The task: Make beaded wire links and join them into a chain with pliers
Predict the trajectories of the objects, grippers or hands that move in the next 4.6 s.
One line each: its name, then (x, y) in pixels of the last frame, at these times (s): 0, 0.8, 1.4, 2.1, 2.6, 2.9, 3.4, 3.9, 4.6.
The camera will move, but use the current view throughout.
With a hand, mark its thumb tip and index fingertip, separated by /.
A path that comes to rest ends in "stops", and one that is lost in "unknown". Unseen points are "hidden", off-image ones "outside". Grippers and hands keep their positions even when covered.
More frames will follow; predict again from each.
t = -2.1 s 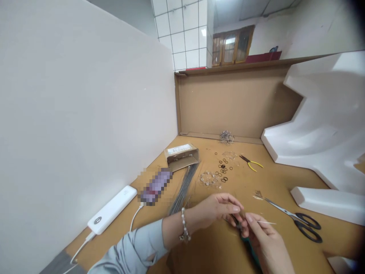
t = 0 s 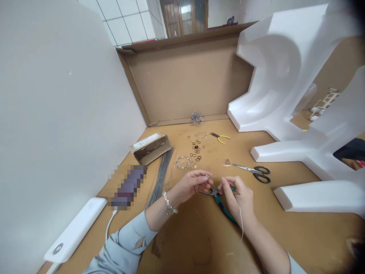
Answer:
thin silver beading wire: (236, 199) (219, 182) (233, 173) (224, 179) (233, 179) (234, 180) (236, 185) (238, 187) (222, 180)
left hand: (208, 179)/(211, 176) (211, 180)/(212, 177) (214, 183)/(214, 186) (198, 167)/(197, 169) (211, 178)/(210, 174) (211, 176)/(212, 173) (211, 176)/(212, 174) (213, 179)/(213, 176) (215, 178)/(213, 177)
right hand: (223, 181)/(221, 184) (215, 179)/(215, 188) (213, 182)/(212, 186) (221, 177)/(221, 183) (222, 176)/(222, 181) (223, 177)/(223, 183) (225, 177)/(223, 184) (226, 178)/(224, 183) (219, 178)/(217, 185)

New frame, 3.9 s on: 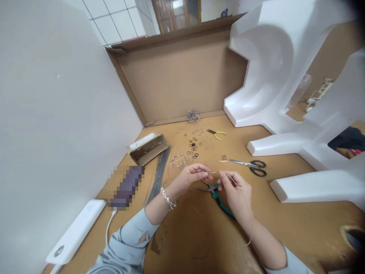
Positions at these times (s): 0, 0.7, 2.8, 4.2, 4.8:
thin silver beading wire: (233, 181) (217, 176) (215, 177) (229, 181) (217, 175)
left hand: (208, 175)/(209, 172) (210, 174)/(209, 173) (163, 143)/(163, 143) (208, 172)/(206, 174) (213, 177)/(212, 179)
right hand: (221, 173)/(219, 178) (214, 174)/(213, 180) (214, 176)/(211, 174) (220, 173)/(216, 169) (214, 173)/(209, 174)

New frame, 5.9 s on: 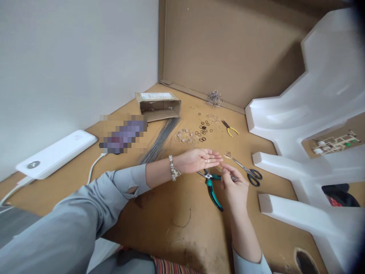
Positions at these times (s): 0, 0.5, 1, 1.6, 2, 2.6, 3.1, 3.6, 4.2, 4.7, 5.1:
thin silver beading wire: (233, 176) (231, 177) (232, 178) (232, 178) (235, 178) (235, 178) (236, 179) (234, 177) (223, 173) (219, 172) (218, 171)
left hand: (208, 162)/(217, 154) (212, 161)/(215, 156) (217, 163)/(217, 158) (212, 162)/(215, 157) (215, 162)/(216, 158) (221, 164)/(221, 161) (222, 166)/(224, 163) (222, 169)/(225, 156) (220, 161)/(218, 164) (189, 127)/(188, 131) (170, 111)/(172, 107)
right hand: (223, 168)/(221, 166) (223, 170)/(219, 166) (224, 170)/(221, 165) (224, 170)/(222, 165) (229, 170)/(226, 165) (229, 171)/(226, 165) (226, 170)/(224, 165) (221, 168)/(218, 164) (231, 166)/(215, 166) (219, 169)/(214, 171) (218, 167)/(213, 169)

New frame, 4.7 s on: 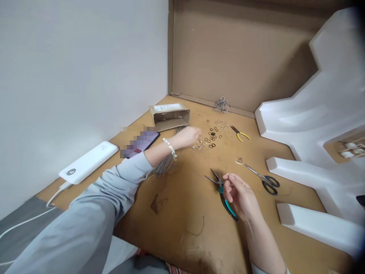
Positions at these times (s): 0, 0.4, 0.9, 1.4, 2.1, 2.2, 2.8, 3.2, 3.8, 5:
thin silver beading wire: (230, 179) (230, 178) (228, 177) (229, 177) (246, 189) (245, 190) (242, 189) (242, 189) (233, 179) (227, 178)
left hand: (198, 134)/(198, 138) (179, 120)/(181, 116) (182, 117)/(182, 116) (181, 119)/(182, 118) (223, 164)/(225, 165) (222, 163)/(224, 165) (223, 166)/(226, 168) (224, 166)/(226, 167) (229, 175)/(228, 174) (227, 174)/(226, 176)

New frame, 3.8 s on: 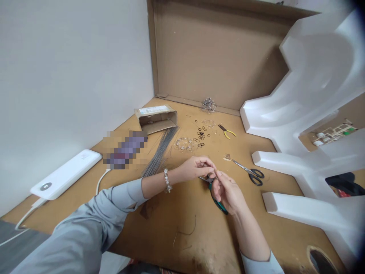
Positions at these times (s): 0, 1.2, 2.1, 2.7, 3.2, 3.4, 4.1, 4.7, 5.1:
thin silver beading wire: (220, 175) (215, 174) (214, 175) (215, 177) (223, 180) (225, 181) (227, 186) stops
small clear bead: hidden hidden hidden hidden (207, 160) (209, 165) stops
left hand: (216, 171)/(215, 171) (214, 170)/(213, 172) (159, 124)/(154, 121) (157, 123)/(155, 122) (204, 160)/(206, 161) (206, 165)/(210, 167) (207, 166)/(210, 168) (209, 168)/(211, 170) (208, 166)/(209, 166)

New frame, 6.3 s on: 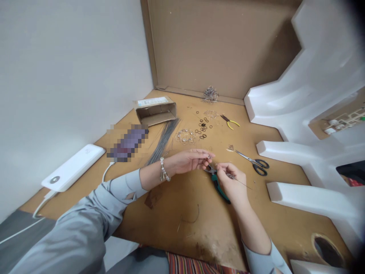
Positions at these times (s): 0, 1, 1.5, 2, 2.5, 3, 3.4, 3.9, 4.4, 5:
thin silver beading wire: (230, 176) (230, 177) (219, 167) (219, 169) (222, 169) (221, 160) (217, 162) (214, 163) (212, 160) (207, 160)
left hand: (208, 157)/(214, 157) (212, 158)/(212, 157) (215, 165)/(216, 165) (215, 160)/(211, 165) (212, 153)/(210, 158) (206, 145)/(207, 147) (208, 149)/(205, 152) (212, 159)/(208, 162) (209, 156)/(208, 159) (206, 154)/(206, 157)
right hand: (217, 166)/(215, 168) (217, 168)/(216, 171) (217, 164)/(213, 167) (224, 164)/(214, 163) (233, 158)/(217, 162) (248, 156)/(241, 152) (238, 158)/(233, 154) (220, 166)/(216, 166) (227, 164)/(233, 156) (226, 194)/(223, 178)

